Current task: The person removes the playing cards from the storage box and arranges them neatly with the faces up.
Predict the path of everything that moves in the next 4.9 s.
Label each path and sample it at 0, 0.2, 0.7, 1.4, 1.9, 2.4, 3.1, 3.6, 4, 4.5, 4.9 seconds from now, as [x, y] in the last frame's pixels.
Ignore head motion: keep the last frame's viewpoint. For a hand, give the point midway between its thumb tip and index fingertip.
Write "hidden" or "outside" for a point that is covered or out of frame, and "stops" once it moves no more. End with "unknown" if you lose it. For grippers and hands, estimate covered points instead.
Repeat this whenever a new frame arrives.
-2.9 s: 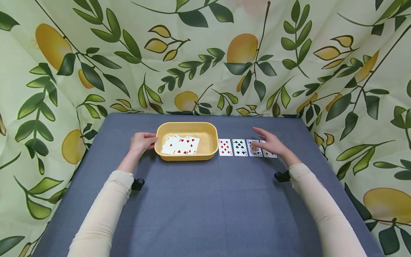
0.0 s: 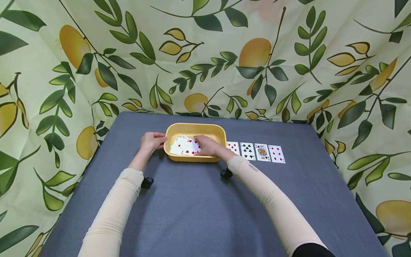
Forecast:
four of hearts card: [192, 147] [192, 147] [198, 140] [224, 137] [249, 141] [282, 146] [295, 153] stops
right hand: [195, 146] [195, 146] [202, 141] [229, 137] [254, 141] [287, 147] [300, 154] [295, 152] [293, 157] [292, 154] [291, 151]

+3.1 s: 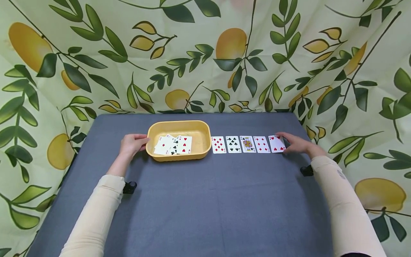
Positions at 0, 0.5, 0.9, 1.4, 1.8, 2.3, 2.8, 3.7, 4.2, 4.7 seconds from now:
right hand: [283, 144] [279, 142] [276, 147] [275, 145] [275, 142] [266, 134] [240, 129] [191, 134] [184, 142] [185, 144]

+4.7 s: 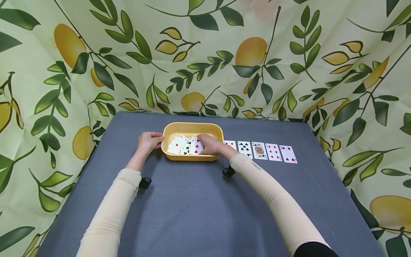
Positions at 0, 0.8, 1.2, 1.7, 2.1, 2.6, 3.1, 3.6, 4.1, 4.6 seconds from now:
three of hearts card: [198, 146] [197, 145] [197, 146] [196, 145] [200, 141] [221, 149] [235, 166] [234, 171] stops
right hand: [199, 145] [198, 145] [196, 145] [196, 144] [202, 141] [224, 149] [237, 167] [236, 171] stops

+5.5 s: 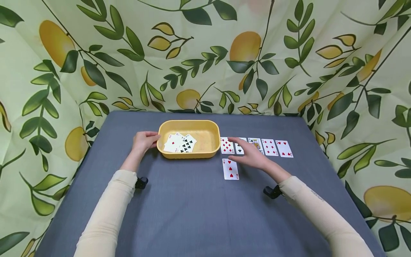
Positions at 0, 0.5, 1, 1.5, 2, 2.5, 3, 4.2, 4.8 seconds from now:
ten of clubs card: [187, 143] [187, 143] [187, 143] [187, 143] [187, 145] [186, 145] [185, 144] [227, 147] [248, 167]
right hand: [230, 149] [221, 138] [204, 133] [190, 139] [188, 143] [188, 144] [188, 144] [231, 147] [251, 167]

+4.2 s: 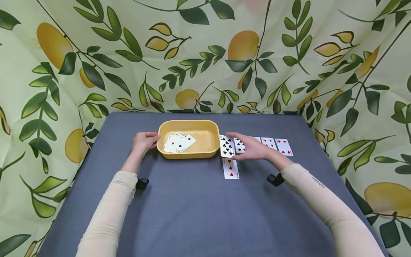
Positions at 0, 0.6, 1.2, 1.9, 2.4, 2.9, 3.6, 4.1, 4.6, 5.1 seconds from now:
ten of clubs card: [227, 146] [247, 166] stops
right hand: [231, 146] [251, 166] [249, 169] [250, 154] [232, 139] [202, 132] [187, 137] [183, 142] stops

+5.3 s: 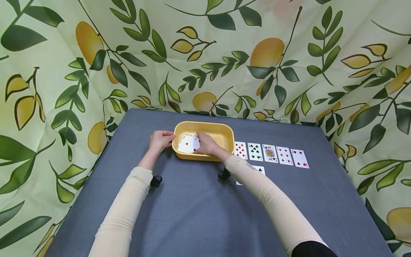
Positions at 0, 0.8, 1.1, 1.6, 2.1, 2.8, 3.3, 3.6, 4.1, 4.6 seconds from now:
two of spades card: [196, 143] [214, 138] [238, 144] [271, 166] [278, 175] stops
right hand: [195, 143] [215, 135] [238, 142] [271, 166] [278, 175] [276, 177] [274, 168] [270, 157] [251, 145] [232, 138]

